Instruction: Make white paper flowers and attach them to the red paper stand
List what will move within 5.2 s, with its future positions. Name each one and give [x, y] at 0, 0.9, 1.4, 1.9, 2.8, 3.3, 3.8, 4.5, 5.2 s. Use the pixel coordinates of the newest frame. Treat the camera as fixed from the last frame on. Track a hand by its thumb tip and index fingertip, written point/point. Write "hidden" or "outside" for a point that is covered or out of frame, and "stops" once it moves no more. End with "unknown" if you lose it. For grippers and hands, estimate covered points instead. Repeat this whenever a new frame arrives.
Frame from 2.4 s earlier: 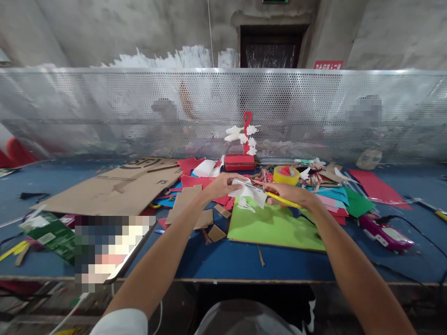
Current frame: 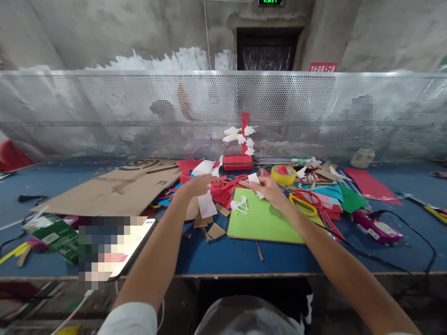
white paper strip: [255, 182] [254, 188] [254, 184] [249, 182] [251, 186] [249, 188] [253, 185] [243, 183] [251, 182]
left hand: [208, 187]/[219, 183] [251, 182]/[249, 179] [253, 186]/[250, 179] [249, 181]/[245, 183] [251, 182]/[247, 184] [250, 182]/[246, 183] [254, 185]/[253, 184] [254, 186]/[252, 180] [250, 181]/[247, 181]
right hand: [249, 183]/[247, 185] [250, 182]/[249, 181] [252, 180]/[254, 179] [252, 182]/[252, 178] [251, 183]/[254, 176] [253, 183]/[254, 175] [253, 182]/[256, 170] [251, 182]/[252, 176] [252, 181]/[252, 179]

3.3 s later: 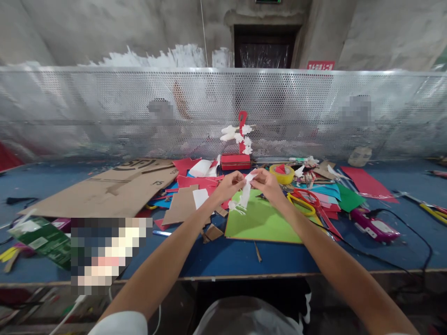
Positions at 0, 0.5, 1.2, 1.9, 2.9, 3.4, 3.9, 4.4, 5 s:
right hand: [250, 182]/[252, 175] [250, 181]/[253, 169] [249, 182]/[250, 175] [249, 181]/[250, 179] [250, 182]/[251, 178] [248, 183]/[249, 183] stops

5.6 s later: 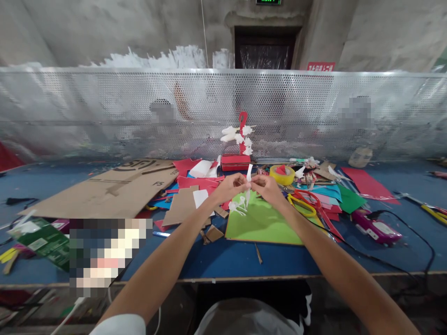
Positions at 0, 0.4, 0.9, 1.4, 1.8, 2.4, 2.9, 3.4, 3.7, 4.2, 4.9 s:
white paper strip: [249, 182] [246, 182] [246, 182] [236, 177] [229, 173] [229, 176] [241, 180] [245, 185] [247, 187] [249, 189] [252, 192]
white paper strip: hidden hidden hidden [256, 178] [264, 176] [275, 190] [285, 211] stops
left hand: [250, 185]/[246, 186] [246, 183]/[242, 182] [242, 184]/[243, 182] [229, 177]/[230, 177] [227, 174]/[227, 175] [232, 172]/[230, 173] [241, 176]/[238, 177] [245, 186]/[243, 180] [248, 189]/[248, 187] [250, 190]/[247, 190] [248, 193]/[247, 195]
right hand: [249, 184]/[250, 184] [250, 183]/[251, 184] [250, 185]/[254, 183] [264, 177]/[262, 175] [270, 171]/[270, 171] [267, 181]/[266, 179] [260, 180]/[261, 172] [252, 184]/[252, 185] [250, 188]/[250, 187] [251, 193]/[246, 189] [252, 194]/[246, 193]

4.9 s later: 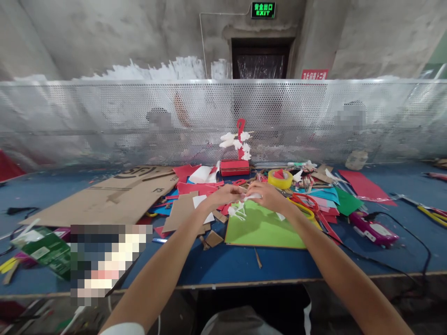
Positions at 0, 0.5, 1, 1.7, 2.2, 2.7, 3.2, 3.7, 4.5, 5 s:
white paper strip: [251, 196] [250, 193] [250, 192] [250, 189] [243, 189] [242, 191] [245, 191] [247, 193] stops
left hand: [247, 198]/[246, 199] [246, 200]/[247, 199] [248, 199]/[248, 192] [247, 193]/[251, 192] [244, 185]/[243, 180] [242, 187]/[245, 185] [244, 191]/[246, 188] [242, 192]/[245, 192] [245, 196]/[246, 197] [246, 194]/[243, 195]
right hand: [251, 198]/[245, 198] [249, 192]/[247, 191] [251, 187]/[250, 187] [251, 192]/[249, 188] [248, 191]/[246, 183] [246, 194]/[246, 189] [247, 193]/[247, 195] [249, 192]/[249, 193] [247, 197]/[245, 194] [248, 197]/[244, 192]

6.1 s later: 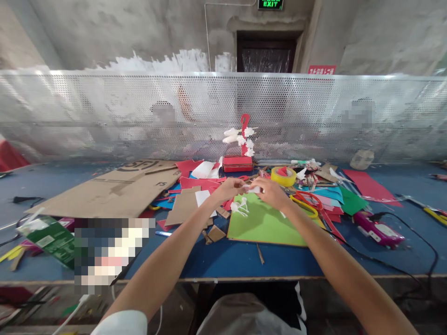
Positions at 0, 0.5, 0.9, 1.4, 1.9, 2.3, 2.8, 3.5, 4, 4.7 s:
right hand: [254, 191]/[248, 189] [251, 189]/[250, 189] [252, 186]/[251, 186] [254, 183]/[250, 182] [253, 183]/[251, 184] [254, 182]/[253, 184] [254, 181]/[258, 193] [252, 185]/[251, 186] [252, 183]/[255, 192] [251, 187]/[250, 188]

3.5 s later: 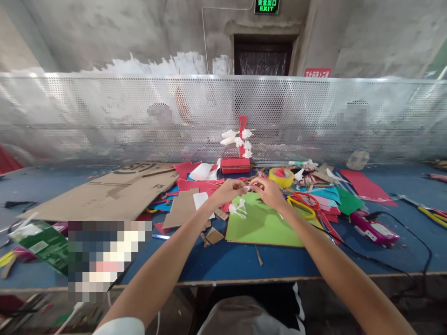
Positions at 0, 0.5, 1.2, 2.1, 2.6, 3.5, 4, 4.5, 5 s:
left hand: [249, 190]/[246, 193] [250, 189]/[247, 192] [247, 189]/[246, 191] [245, 189]/[245, 191] [247, 191]/[244, 193] [244, 192]/[241, 194] [244, 191]/[241, 193] [243, 195]/[241, 196] [240, 194]/[244, 196]
right hand: [249, 186]/[249, 187] [250, 185]/[253, 193] [249, 189]/[248, 189] [251, 186]/[250, 186] [250, 183]/[257, 195] [251, 186]/[247, 186] [250, 187]/[250, 191] [248, 188]/[254, 196] [248, 195]/[248, 196]

